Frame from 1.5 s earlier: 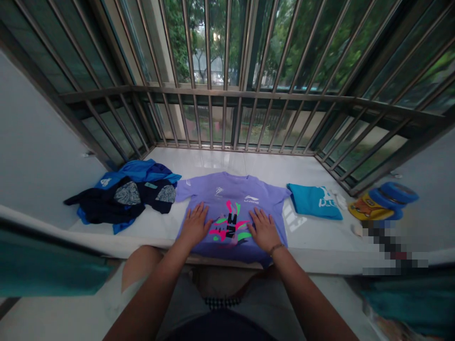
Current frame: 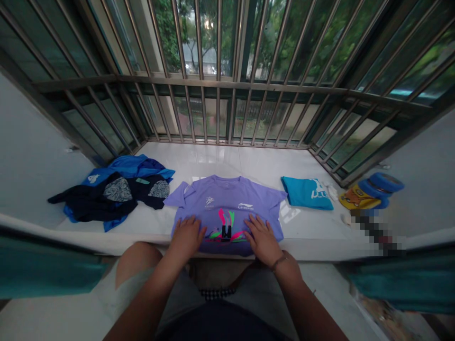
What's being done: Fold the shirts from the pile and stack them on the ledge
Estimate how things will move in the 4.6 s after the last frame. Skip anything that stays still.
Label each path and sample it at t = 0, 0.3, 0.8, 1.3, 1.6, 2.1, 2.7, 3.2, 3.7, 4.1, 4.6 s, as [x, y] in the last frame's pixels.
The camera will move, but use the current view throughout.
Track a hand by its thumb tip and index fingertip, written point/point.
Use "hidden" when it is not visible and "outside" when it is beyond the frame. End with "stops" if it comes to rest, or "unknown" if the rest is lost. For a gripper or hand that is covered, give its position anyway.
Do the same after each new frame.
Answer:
left hand: [203, 227]/[201, 221] [234, 200]/[235, 194] [242, 192]/[241, 183] [242, 191]/[240, 183] unknown
right hand: [247, 232]/[244, 221] [277, 200]/[276, 197] [280, 189]/[282, 191] [271, 196]/[279, 197] [279, 189]/[283, 194] [286, 208]/[289, 213] [283, 207]/[286, 211] [262, 229]/[257, 230] [275, 227]/[269, 219] [278, 215]/[276, 218] [277, 221]/[276, 217]

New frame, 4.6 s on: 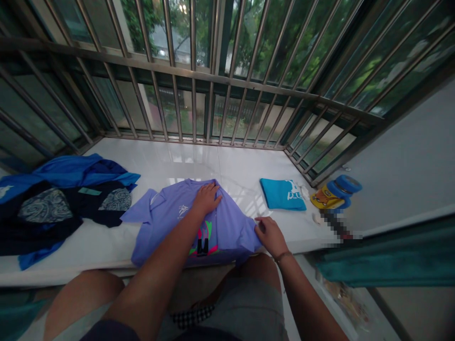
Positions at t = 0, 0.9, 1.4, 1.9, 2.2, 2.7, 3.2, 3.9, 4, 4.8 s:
left hand: [220, 196]/[220, 187] [220, 193]/[217, 183] [216, 189]/[219, 185] [217, 190]/[218, 191] [219, 191]/[221, 189] [222, 193]/[220, 182] [223, 188]/[219, 178] stops
right hand: [257, 227]/[255, 221] [231, 242]/[231, 244] [223, 244]/[224, 233] [238, 207]/[241, 207] [243, 204]/[244, 204] [237, 205]/[236, 203] [260, 212]/[255, 208] [245, 219]/[246, 206] [240, 223]/[243, 209] [213, 257]/[209, 231]

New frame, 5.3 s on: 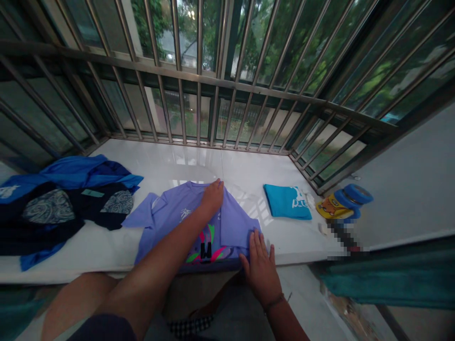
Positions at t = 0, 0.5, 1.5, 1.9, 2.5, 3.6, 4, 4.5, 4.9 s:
left hand: [222, 192]/[224, 183] [183, 208]/[182, 196] [158, 245]/[163, 226] [148, 237]/[156, 233] [141, 236]/[150, 232] [177, 233]/[179, 224] [155, 223]/[159, 220] [170, 237]/[175, 232] [183, 255]/[188, 242]
right hand: [242, 254]/[249, 233] [219, 225]/[222, 209] [207, 234]/[208, 219] [165, 257]/[164, 252] [185, 213]/[187, 215] [182, 218]/[182, 224] [190, 195]/[186, 194] [188, 185]/[186, 188] [195, 190]/[190, 190]

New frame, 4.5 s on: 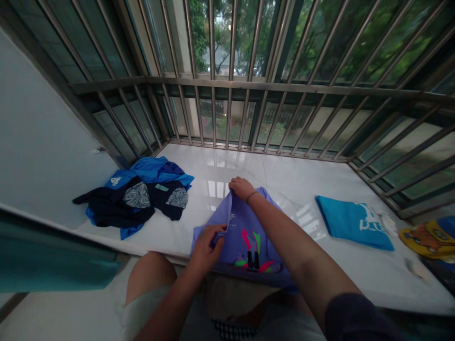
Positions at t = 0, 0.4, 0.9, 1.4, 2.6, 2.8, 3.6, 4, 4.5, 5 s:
purple T-shirt: [251, 235] [251, 237] [251, 237] [251, 238] [252, 237] [253, 238] [248, 235] [250, 235] [248, 233] [247, 223]
left hand: [221, 236]/[224, 233] [230, 257]/[234, 245] [207, 236]/[203, 219] [212, 257]/[213, 231] [198, 253]/[200, 251] [197, 250]/[200, 250] [213, 245]/[213, 227] [222, 200]/[223, 200] [233, 189]/[230, 188] [238, 163]/[235, 164]
right hand: [232, 188]/[229, 191] [238, 193]/[232, 193] [241, 194]/[229, 189] [221, 211]/[218, 197] [228, 257]/[228, 252] [232, 246]/[227, 241] [224, 210]/[223, 197] [270, 188]/[269, 191] [262, 191]/[262, 190] [272, 170]/[270, 169]

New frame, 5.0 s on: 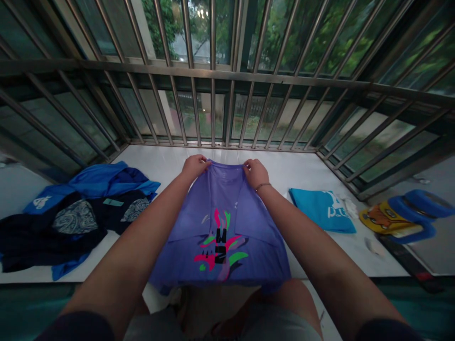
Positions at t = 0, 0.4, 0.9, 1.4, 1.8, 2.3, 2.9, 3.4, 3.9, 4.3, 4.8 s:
purple T-shirt: [222, 228] [222, 245] [222, 248] [222, 244] [222, 238] [224, 239] [221, 247] [219, 242] [206, 236] [208, 236] [220, 227]
left hand: [210, 163]/[207, 163] [196, 237]/[199, 234] [207, 216]/[209, 208] [200, 205]/[198, 201] [200, 192]/[196, 192] [191, 192]/[191, 191] [198, 229]/[201, 217] [197, 216]/[198, 203] [188, 203]/[189, 192] [188, 210]/[188, 197] [190, 202]/[190, 193]
right hand: [245, 167]/[244, 167] [248, 236]/[245, 234] [246, 217]/[245, 207] [253, 209]/[256, 201] [256, 197]/[255, 196] [267, 198]/[264, 194] [283, 240]/[284, 236] [282, 229]/[281, 232] [261, 248]/[262, 245] [252, 202]/[256, 202] [274, 197]/[272, 195]

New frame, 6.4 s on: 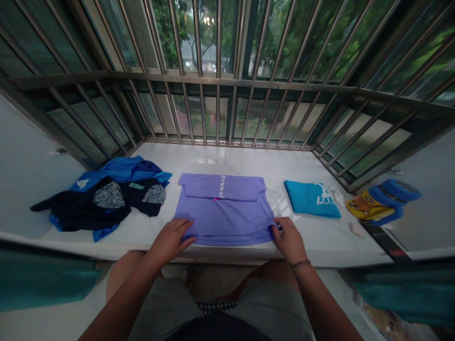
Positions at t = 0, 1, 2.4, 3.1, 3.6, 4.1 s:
left hand: [194, 237]/[194, 224] [182, 223]/[183, 222] [267, 236]/[269, 232] [264, 253]/[272, 239] [257, 246]/[257, 248] [258, 255]/[263, 249]
right hand: [273, 225]/[271, 222] [279, 227]/[277, 217] [277, 236]/[276, 228] [278, 249]/[276, 250] [277, 238]/[277, 237] [265, 236]/[268, 223]

